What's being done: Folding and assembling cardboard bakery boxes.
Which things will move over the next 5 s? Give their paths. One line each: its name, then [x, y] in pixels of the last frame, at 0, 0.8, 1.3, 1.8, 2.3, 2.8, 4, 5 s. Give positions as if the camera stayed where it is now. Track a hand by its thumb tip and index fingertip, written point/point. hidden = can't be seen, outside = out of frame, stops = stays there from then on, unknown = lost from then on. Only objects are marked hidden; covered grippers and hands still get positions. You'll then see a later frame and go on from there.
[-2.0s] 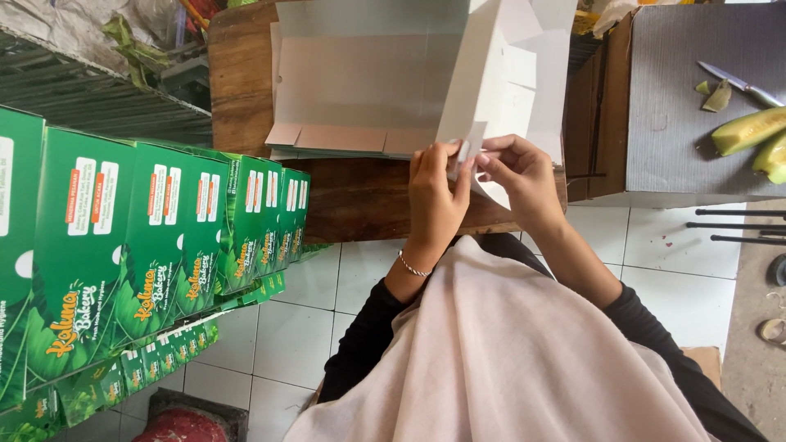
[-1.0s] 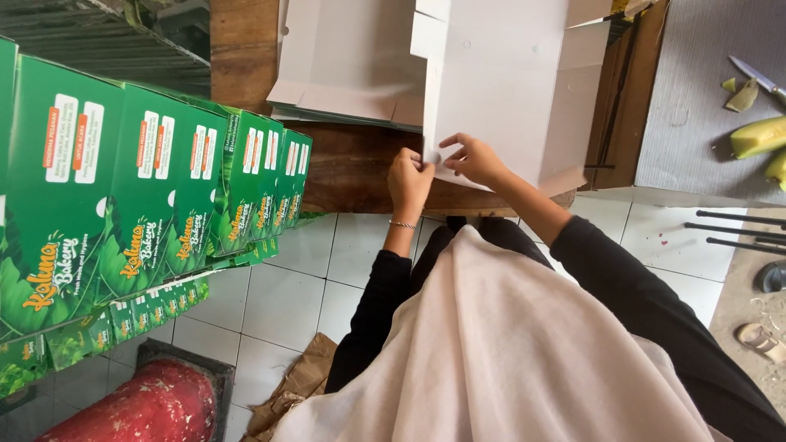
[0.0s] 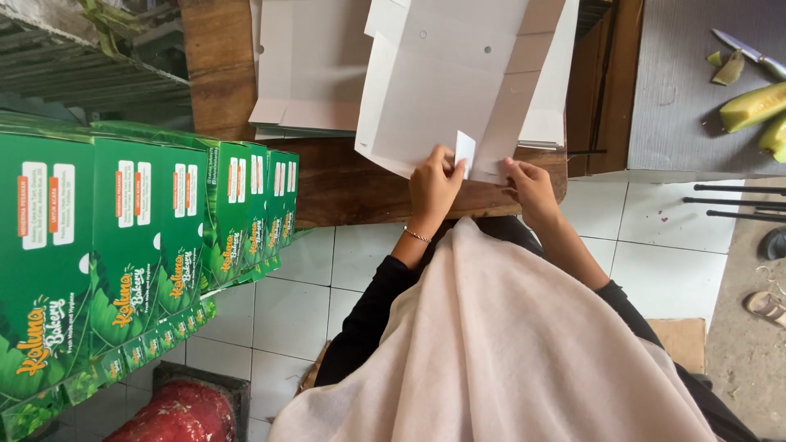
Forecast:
green Kaluna Bakery box: [457, 76] [430, 77] [422, 76] [422, 87] [425, 89] [422, 105] [431, 107] [438, 106]
left hand: [466, 162]/[453, 164] [453, 177]/[444, 160] [456, 181]/[452, 164] [469, 172]/[470, 164] [471, 184]/[478, 174] [387, 156]/[355, 154] [391, 154]/[397, 160] [401, 164]/[403, 165]
right hand: [506, 161]/[498, 169] [471, 164]/[468, 169] [466, 166]/[467, 169] [467, 184]/[490, 175] [498, 187]/[511, 185] [479, 173]/[487, 144] [409, 153]/[407, 146] [413, 165]/[413, 159]

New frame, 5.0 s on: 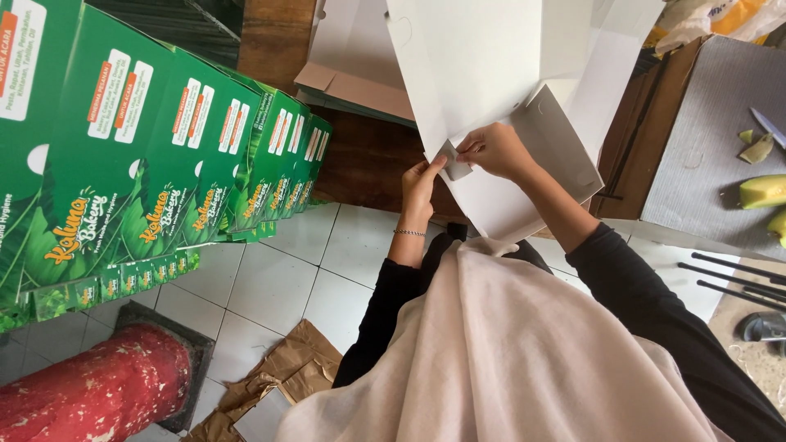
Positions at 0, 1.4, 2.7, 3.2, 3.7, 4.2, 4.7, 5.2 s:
green Kaluna Bakery box: [497, 110] [490, 123] [466, 104] [448, 85] [453, 85] [449, 82] [456, 76] [476, 84]
left hand: [442, 158]/[442, 161] [458, 167]/[441, 162] [507, 99]/[503, 115] [491, 97]/[494, 90] [504, 116]/[509, 95] [507, 115]/[508, 91] [500, 112]/[501, 107] [487, 121]/[492, 113]
right hand: [460, 161]/[460, 155] [452, 161]/[455, 166] [553, 150]/[547, 135] [550, 119]/[544, 119] [536, 117]/[528, 118] [522, 112]/[519, 115] [520, 108]/[538, 112] [538, 113]/[540, 117]

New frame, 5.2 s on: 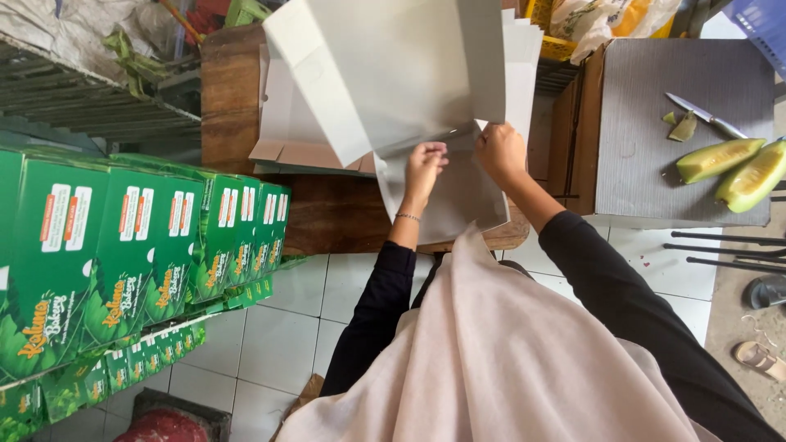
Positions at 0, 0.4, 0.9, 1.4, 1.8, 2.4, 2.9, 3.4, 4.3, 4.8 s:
green Kaluna Bakery box: [420, 123] [435, 127] [429, 129] [421, 130] [420, 135] [429, 141] [431, 146] [441, 127] [383, 129] [397, 123]
left hand: [438, 153]/[441, 145] [353, 112]/[305, 96] [330, 96]/[322, 83] [374, 84]/[373, 80] [372, 98]/[368, 94] [395, 119]/[386, 112] [397, 138]/[379, 124] [375, 136]/[366, 130] [417, 124]/[406, 114] [446, 127]/[430, 114]
right hand: [482, 137]/[485, 140] [492, 135]/[501, 137] [495, 127]/[501, 127] [430, 18]/[429, 37] [419, 81]/[422, 75] [410, 122]/[414, 116] [413, 122]/[408, 118] [398, 120]/[393, 106] [458, 112]/[450, 92] [461, 123]/[465, 118]

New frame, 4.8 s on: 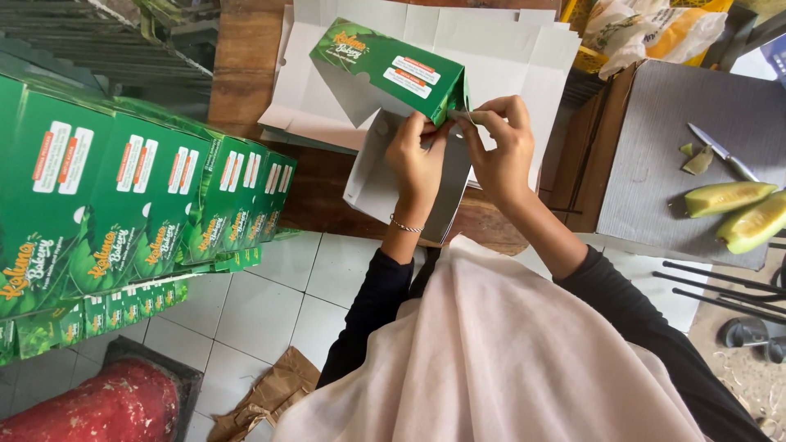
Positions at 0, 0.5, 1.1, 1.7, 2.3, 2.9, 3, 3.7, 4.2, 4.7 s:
green Kaluna Bakery box: [399, 113] [404, 127] [397, 142] [394, 125] [410, 110] [428, 134] [429, 153] [430, 194] [423, 152] [425, 135]
left hand: [448, 124]/[433, 108] [454, 148]/[447, 143] [450, 144]/[447, 131] [449, 118]/[453, 108] [370, 122]/[334, 90] [349, 127]/[356, 92] [354, 133]/[361, 96] [391, 191]/[368, 165] [377, 156]/[358, 141] [382, 160]/[365, 138]
right hand: [463, 122]/[468, 118] [469, 135]/[475, 130] [473, 135]/[475, 130] [463, 122]/[474, 110] [470, 84]/[487, 64] [490, 127]/[489, 121] [489, 139]/[485, 119] [463, 197]/[485, 181] [476, 153]/[497, 143] [475, 145]/[487, 128]

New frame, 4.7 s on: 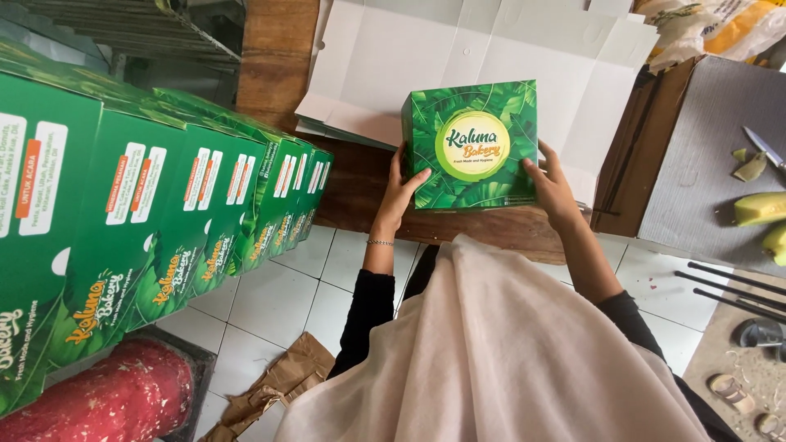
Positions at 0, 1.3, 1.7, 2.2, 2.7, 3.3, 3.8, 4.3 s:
left hand: [428, 170]/[407, 142] [438, 178]/[403, 162] [433, 190]/[409, 168] [434, 182]/[407, 163] [427, 186]/[402, 168] [431, 186]/[409, 166] [429, 198]/[409, 178] [425, 188]/[407, 169]
right hand: [527, 160]/[537, 141] [536, 148]/[547, 136] [520, 156]/[532, 137] [524, 150]/[535, 132] [538, 149]/[546, 134] [530, 154]/[538, 138] [520, 162]/[529, 148] [524, 153]/[528, 143]

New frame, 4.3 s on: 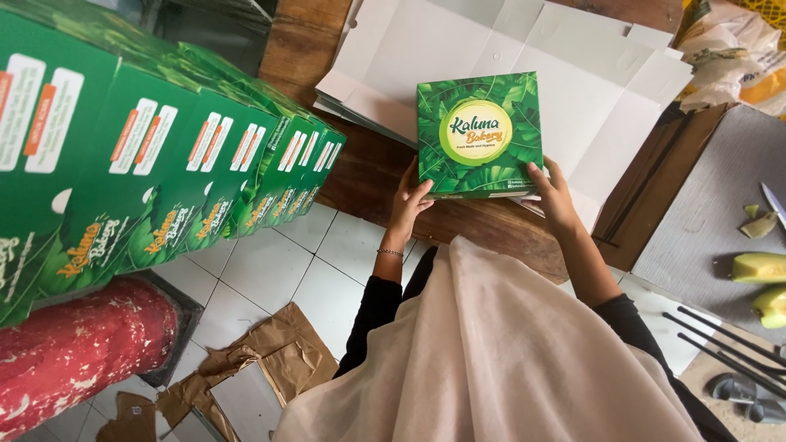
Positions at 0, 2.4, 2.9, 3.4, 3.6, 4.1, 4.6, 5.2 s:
flat white cardboard box blank: [501, 61] [501, 61] [501, 61] [501, 61] [501, 61] [501, 61] [512, 84] [515, 86]
left hand: [429, 182]/[415, 161] [67, 345]/[43, 359] [1, 374]/outside [307, 158]/[268, 145] [435, 140]/[430, 118] [462, 180]/[463, 172] [460, 191]/[462, 189] [456, 193]/[461, 190]

